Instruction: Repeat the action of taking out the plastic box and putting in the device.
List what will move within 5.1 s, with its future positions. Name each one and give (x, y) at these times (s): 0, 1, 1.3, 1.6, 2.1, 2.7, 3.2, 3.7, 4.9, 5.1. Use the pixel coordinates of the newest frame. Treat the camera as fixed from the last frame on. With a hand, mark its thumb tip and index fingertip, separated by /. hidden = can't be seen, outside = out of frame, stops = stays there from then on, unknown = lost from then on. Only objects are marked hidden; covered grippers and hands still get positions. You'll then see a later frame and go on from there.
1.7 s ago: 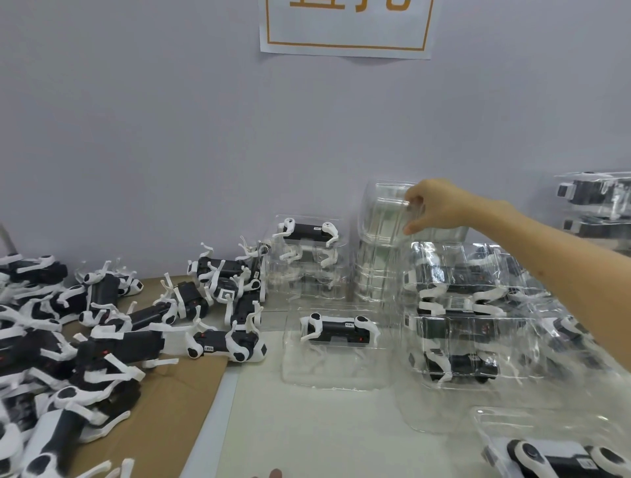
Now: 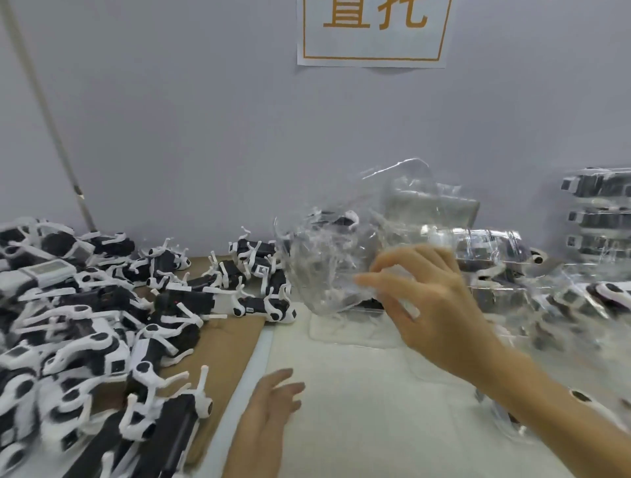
black and white robot dog: (174, 430) (174, 430) (219, 352) (264, 340) (398, 324) (392, 353) (368, 396) (370, 403) (345, 370) (347, 367)
clear plastic tray: (357, 241) outside outside outside outside outside outside outside (360, 423) (363, 423)
left hand: (277, 375)/(293, 365) (226, 395)/(205, 357) (211, 366)/(218, 352) (255, 394)/(214, 420) (279, 384)/(267, 379) (319, 412)/(322, 379) (311, 411)/(338, 398) (345, 445)/(343, 391) (328, 435)/(291, 345) (331, 434)/(287, 349)
right hand: (382, 287)/(364, 278) (368, 467)/(337, 448) (378, 455)/(348, 434) (342, 462)/(360, 383) (413, 392)/(433, 353) (439, 395)/(418, 370) (396, 420)/(386, 418) (386, 426)/(389, 424) (409, 407)/(403, 371) (408, 409)/(428, 368)

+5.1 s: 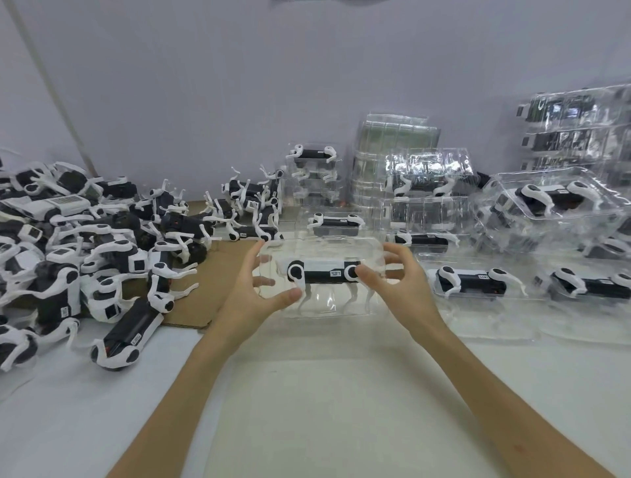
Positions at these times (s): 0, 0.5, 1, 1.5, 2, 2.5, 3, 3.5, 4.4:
black and white robot dog: (324, 271) (325, 270) (321, 269) (326, 290) (323, 294) (339, 246) (428, 225) (383, 281) (407, 280)
clear plastic tray: (323, 277) (324, 276) (321, 274) (322, 309) (323, 317) (328, 253) (423, 238) (380, 297) (416, 297)
left hand: (302, 287)/(270, 243) (299, 284)/(268, 238) (305, 290)/(267, 239) (290, 279)/(273, 253) (276, 269)/(280, 259) (228, 273)/(247, 265) (237, 273)/(257, 267) (277, 280)/(297, 283) (310, 312)/(307, 286)
right hand: (357, 267)/(375, 244) (353, 277)/(356, 245) (349, 275)/(373, 239) (345, 274)/(362, 239) (317, 313)/(316, 303) (356, 258)/(351, 250) (441, 242)/(437, 235) (384, 294)/(384, 296) (385, 244)/(375, 237)

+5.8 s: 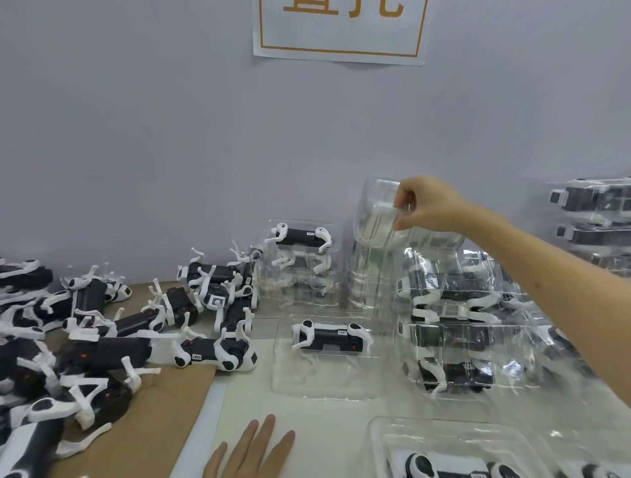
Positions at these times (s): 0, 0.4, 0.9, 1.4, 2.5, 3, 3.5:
stack of clear plastic trays: (404, 214) (402, 217) (346, 149) (365, 306) (326, 311) (255, 288) (197, 270)
clear plastic tray: hidden hidden hidden hidden hidden (469, 127) (403, 222)
left hand: (303, 439)/(297, 427) (311, 435)/(302, 454) (277, 363)/(288, 360) (332, 282)/(352, 267) (288, 287)/(289, 246) unknown
right hand: (394, 228)/(398, 211) (393, 238)/(397, 215) (345, 176)/(362, 156) (354, 279)/(351, 253) (358, 293)/(354, 263) (457, 151)/(473, 114) (406, 218)/(381, 206)

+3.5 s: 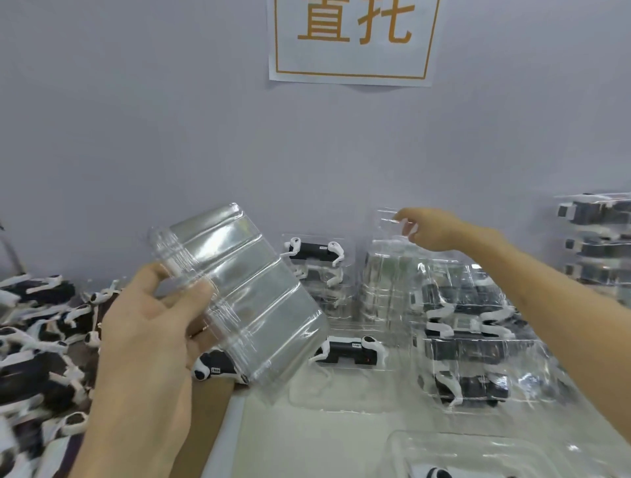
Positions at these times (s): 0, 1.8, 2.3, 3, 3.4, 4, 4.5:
stack of clear plastic trays: (242, 296) (275, 249) (407, 219) (406, 235) (414, 234) stops
clear plastic tray: (414, 237) (289, 471) (289, 471) (289, 471) outside outside outside
black and white robot dog: (219, 364) (219, 364) (219, 364) (219, 364) (207, 383) (199, 381) outside
left hand: (210, 280)/(202, 276) (270, 268)/(258, 248) (223, 272)/(230, 247) (203, 338)/(216, 325) outside/(213, 432) outside/(215, 432) outside
right hand: (417, 233)/(392, 221) (300, 265)/(305, 238) (418, 215)/(405, 204) (370, 232)/(362, 206) (242, 399)/(260, 350) (243, 359)/(247, 338) (399, 371)/(406, 322)

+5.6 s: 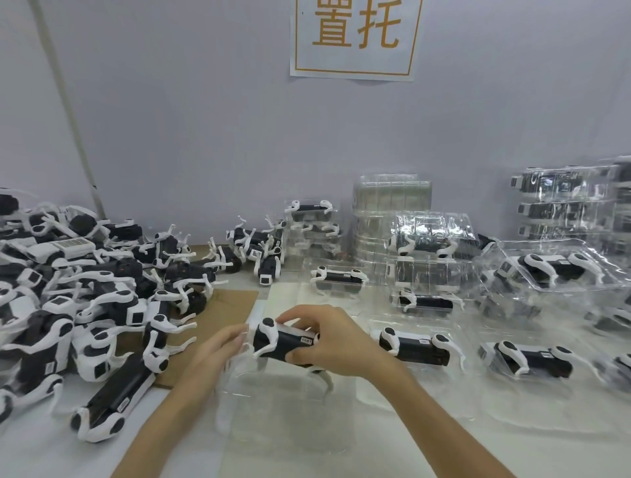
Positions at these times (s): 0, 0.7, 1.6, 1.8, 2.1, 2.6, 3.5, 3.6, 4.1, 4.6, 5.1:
stack of clear plastic trays: (392, 193) (392, 193) (392, 193) (392, 193) (392, 193) (392, 193) (388, 194) (389, 193) (391, 169) (265, 287) (284, 328)
clear plastic tray: (288, 384) (292, 393) (293, 383) (288, 382) (294, 344) (433, 325) (432, 318) stops
black and white robot dog: (291, 343) (295, 369) (287, 366) (286, 365) (292, 324) (431, 311) stops
left hand: (249, 335)/(256, 327) (265, 355)/(259, 321) (252, 344)/(255, 322) (237, 332)/(244, 324) (188, 316)/(206, 315) (223, 328)/(241, 337) (298, 383)/(298, 392) (312, 400)/(308, 398) (302, 372)/(307, 381) (211, 298)/(244, 322) (266, 340)/(271, 324)
right hand: (289, 354)/(277, 320) (279, 354)/(271, 343) (258, 419)/(254, 355) (259, 407)/(249, 358) (271, 364)/(259, 330) (401, 348)/(392, 292) (380, 199)/(381, 177) (385, 196)/(383, 182) (390, 172)/(380, 156) (281, 296)/(285, 266) (276, 347)/(320, 282)

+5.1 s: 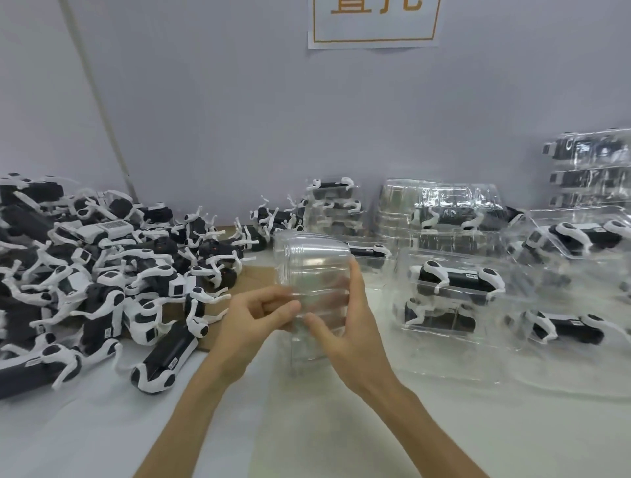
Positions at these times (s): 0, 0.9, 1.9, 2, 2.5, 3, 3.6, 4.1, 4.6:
stack of clear plastic trays: (314, 296) (310, 294) (310, 291) (304, 292) (279, 274) (241, 247) (360, 134) (408, 159) (413, 168)
clear plastic tray: hidden hidden hidden hidden (275, 236) (320, 323) stops
left hand: (298, 305)/(302, 292) (304, 308)/(300, 307) (303, 316)/(298, 308) (292, 319)/(288, 306) unknown
right hand: (307, 312)/(347, 252) (298, 323)/(350, 251) (302, 320)/(339, 248) (299, 326)/(334, 248) (315, 307)/(312, 230) (358, 231)/(346, 219) (369, 160)/(365, 141) (418, 158)/(401, 148) (363, 174)/(354, 168)

